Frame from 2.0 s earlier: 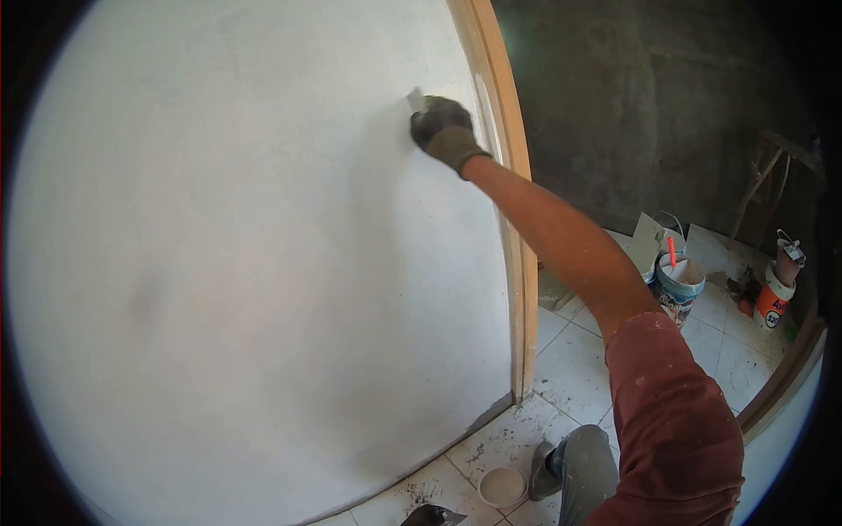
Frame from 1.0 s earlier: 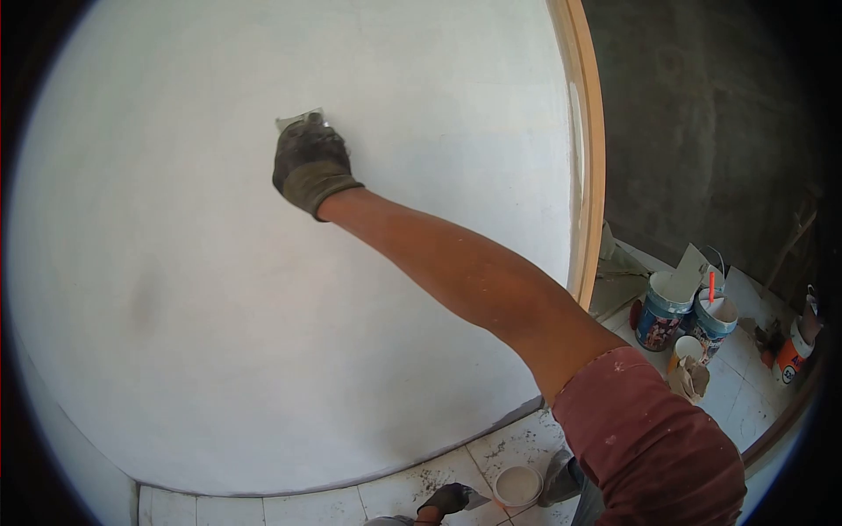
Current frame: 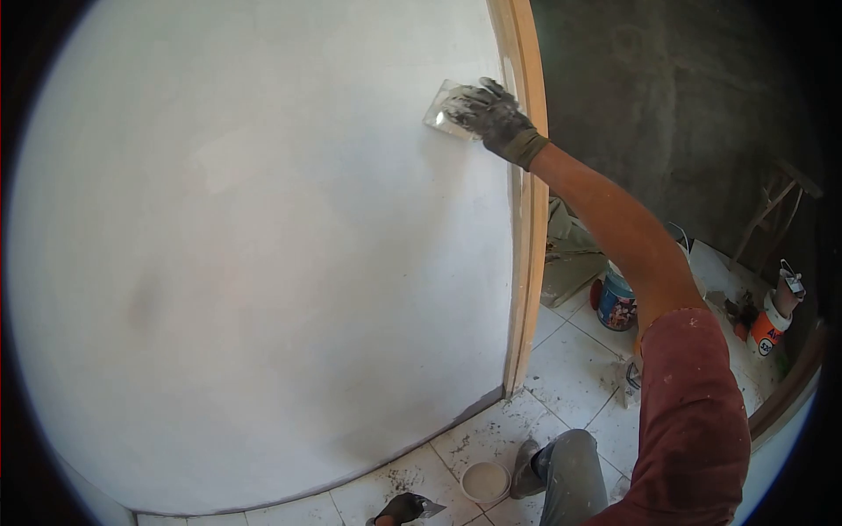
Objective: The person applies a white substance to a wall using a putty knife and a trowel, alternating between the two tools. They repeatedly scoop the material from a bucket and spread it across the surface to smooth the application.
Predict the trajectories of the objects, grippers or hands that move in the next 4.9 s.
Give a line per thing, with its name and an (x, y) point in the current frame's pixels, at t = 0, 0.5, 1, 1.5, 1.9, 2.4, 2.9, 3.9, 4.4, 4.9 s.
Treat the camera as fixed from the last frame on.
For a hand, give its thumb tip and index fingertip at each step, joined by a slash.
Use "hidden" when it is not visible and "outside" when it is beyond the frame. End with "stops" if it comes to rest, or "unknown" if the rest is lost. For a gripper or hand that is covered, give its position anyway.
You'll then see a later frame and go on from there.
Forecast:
plaster-coated putty knife: (451, 109) (492, 150) (514, 139) (409, 127) (218, 179) (195, 245) (459, 166) (422, 105) (212, 183) (489, 26)
right hand: (474, 117)/(450, 109) (504, 166)/(497, 147) (514, 149)/(520, 135) (408, 143)/(412, 124) (217, 211)/(224, 187) (215, 274)/(204, 257) (472, 182)/(451, 173) (424, 117)/(425, 106) (226, 206)/(223, 184) (491, 39)/(494, 35)

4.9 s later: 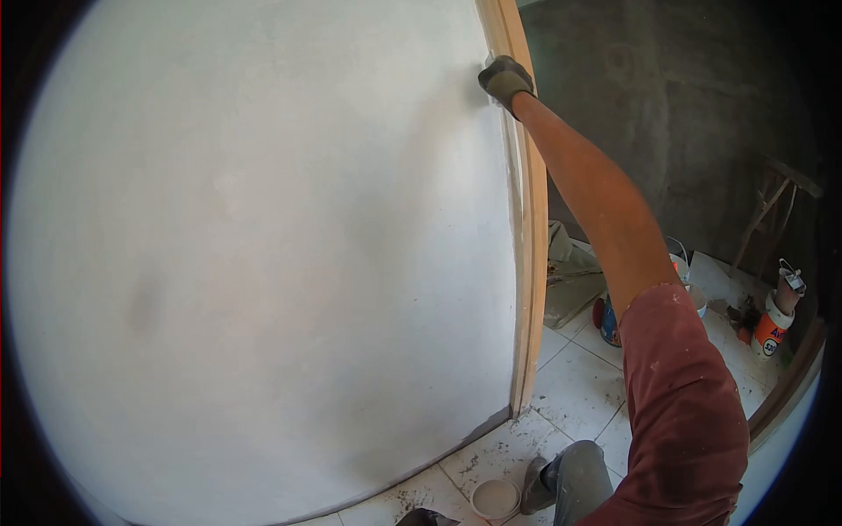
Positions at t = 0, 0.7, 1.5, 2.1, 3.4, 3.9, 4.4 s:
plaster-coated putty knife: (489, 62) (492, 62) (182, 121) (300, 129) (492, 147) (497, 242) (528, 240)
right hand: (491, 75)/(494, 70) (493, 71)/(497, 71) (186, 146)/(198, 137) (310, 133)/(302, 141) (512, 158)/(494, 145) (505, 263)/(495, 243) (525, 250)/(531, 240)

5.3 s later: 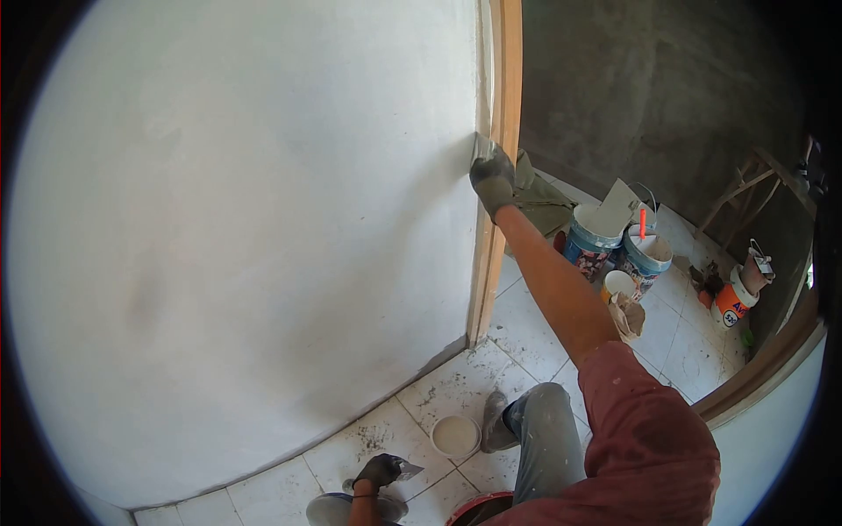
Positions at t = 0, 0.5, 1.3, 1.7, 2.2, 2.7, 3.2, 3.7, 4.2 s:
plaster-coated putty knife: (483, 147) (363, 200) (364, 262) (409, 220) (455, 209) (328, 318) (452, 425) (460, 430) (470, 427)
wide metal scraper with green grip: (409, 469) (410, 470) (407, 468) (411, 467) (410, 467) (403, 467) (382, 449) (383, 450) (408, 450)
left hand: (401, 465)/(399, 467) (403, 467)/(399, 468) (395, 468)/(398, 465) (400, 465)/(403, 461) (399, 465)/(401, 462) (394, 468)/(388, 464) (377, 454)/(379, 448) (377, 455)/(380, 448) (389, 453)/(394, 444)
right hand: (484, 157)/(488, 145) (375, 217)/(366, 192) (372, 284)/(353, 264) (407, 244)/(398, 220) (445, 215)/(447, 204) (339, 334)/(330, 313) (452, 424)/(457, 423) (468, 430)/(468, 427) (482, 434)/(475, 428)

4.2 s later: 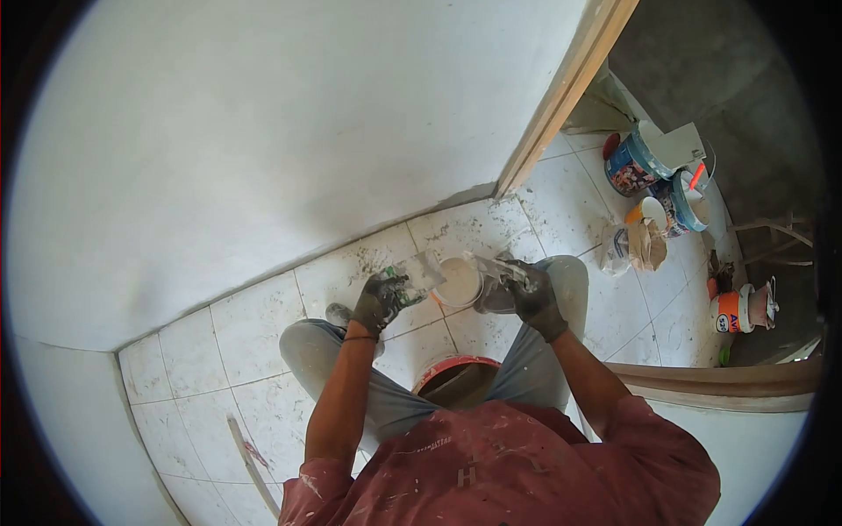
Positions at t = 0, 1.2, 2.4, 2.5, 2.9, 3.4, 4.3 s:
plaster-coated putty knife: (495, 267) (509, 265) (508, 12) (456, 2) (224, 62) (143, 112) (530, 37)
wide metal scraper with green grip: (417, 276) (455, 261) (425, 293) (427, 292) (425, 290) (422, 288) (423, 302)
left hand: (396, 274)/(403, 265) (433, 290)/(451, 273) (422, 302)/(429, 291) (424, 300)/(431, 289) (421, 295)/(427, 283) (413, 296)/(422, 283) (418, 305)/(427, 298)
right hand: (506, 280)/(500, 271) (526, 249)/(509, 239) (502, 22)/(511, 10) (447, 18)/(459, 2) (219, 99)/(225, 64) (171, 111)/(156, 101) (534, 52)/(518, 36)

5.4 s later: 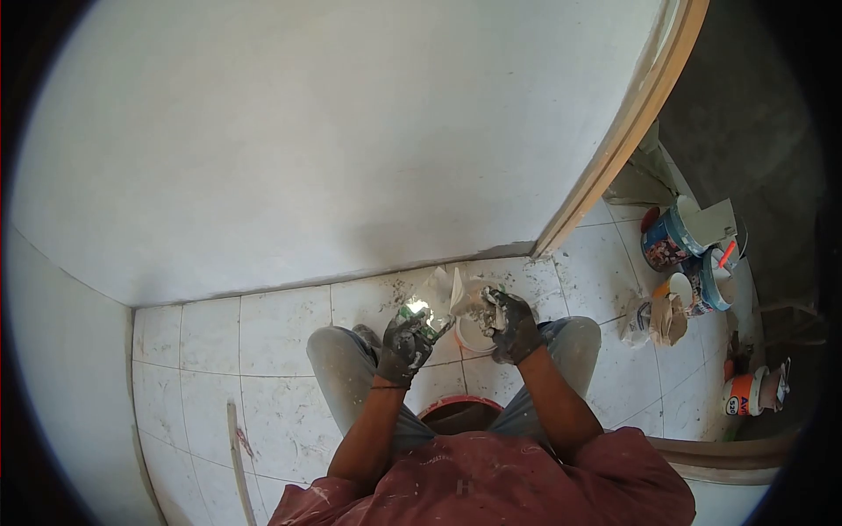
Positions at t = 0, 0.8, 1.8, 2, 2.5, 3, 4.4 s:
plaster-coated putty knife: (464, 295) (479, 314) (439, 289) (434, 286) (423, 239) (419, 232) (403, 232)
wide metal scraper with green grip: (432, 297) (415, 333) (439, 296) (484, 265) (470, 241) (473, 240) (455, 235)
left hand: (408, 318)/(423, 304) (413, 357)/(419, 344) (405, 314)/(416, 287) (453, 280)/(459, 258) (464, 268)/(470, 257) (469, 259)/(478, 252) (450, 256)/(458, 244)
right hand: (495, 290)/(488, 292) (494, 330)/(477, 313) (476, 320)/(467, 303) (457, 289)/(452, 278) (429, 246)/(424, 237) (427, 237)/(421, 229) (412, 233)/(408, 226)

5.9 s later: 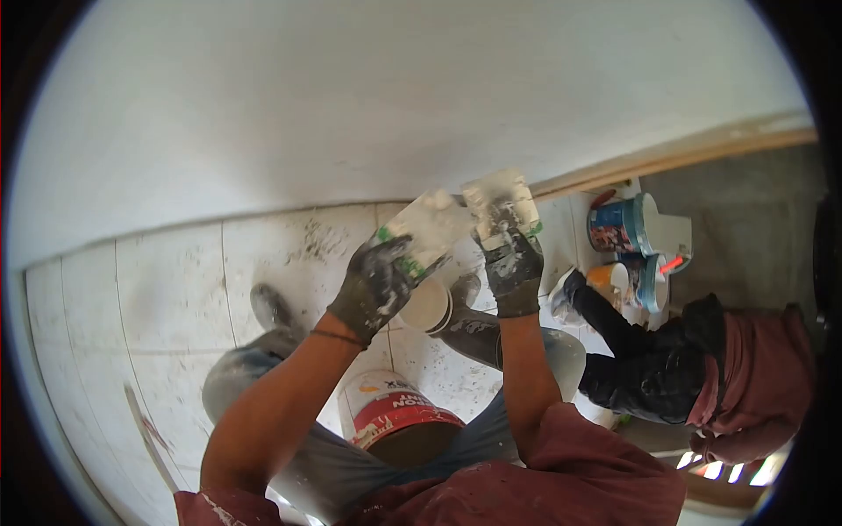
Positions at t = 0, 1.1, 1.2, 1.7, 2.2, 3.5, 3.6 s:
plaster-coated putty knife: (500, 204) (435, 222) (396, 221) (322, 183) (365, 186) (319, 222) (334, 230)
wide metal scraper with green grip: (426, 231) hidden hidden hidden (331, 357) hidden hidden
left hand: (391, 240)/(425, 241) (382, 331)/(391, 327) (380, 341)/(384, 339) (385, 368)/(396, 355) (387, 375)/(396, 359) (381, 376)/(388, 367) (381, 373)/(388, 364)
right hand: (508, 228)/(509, 212) (456, 238)/(446, 215) (413, 230)/(404, 209) (310, 197)/(315, 189) (352, 188)/(371, 174) (316, 226)/(317, 224) (335, 229)/(332, 228)

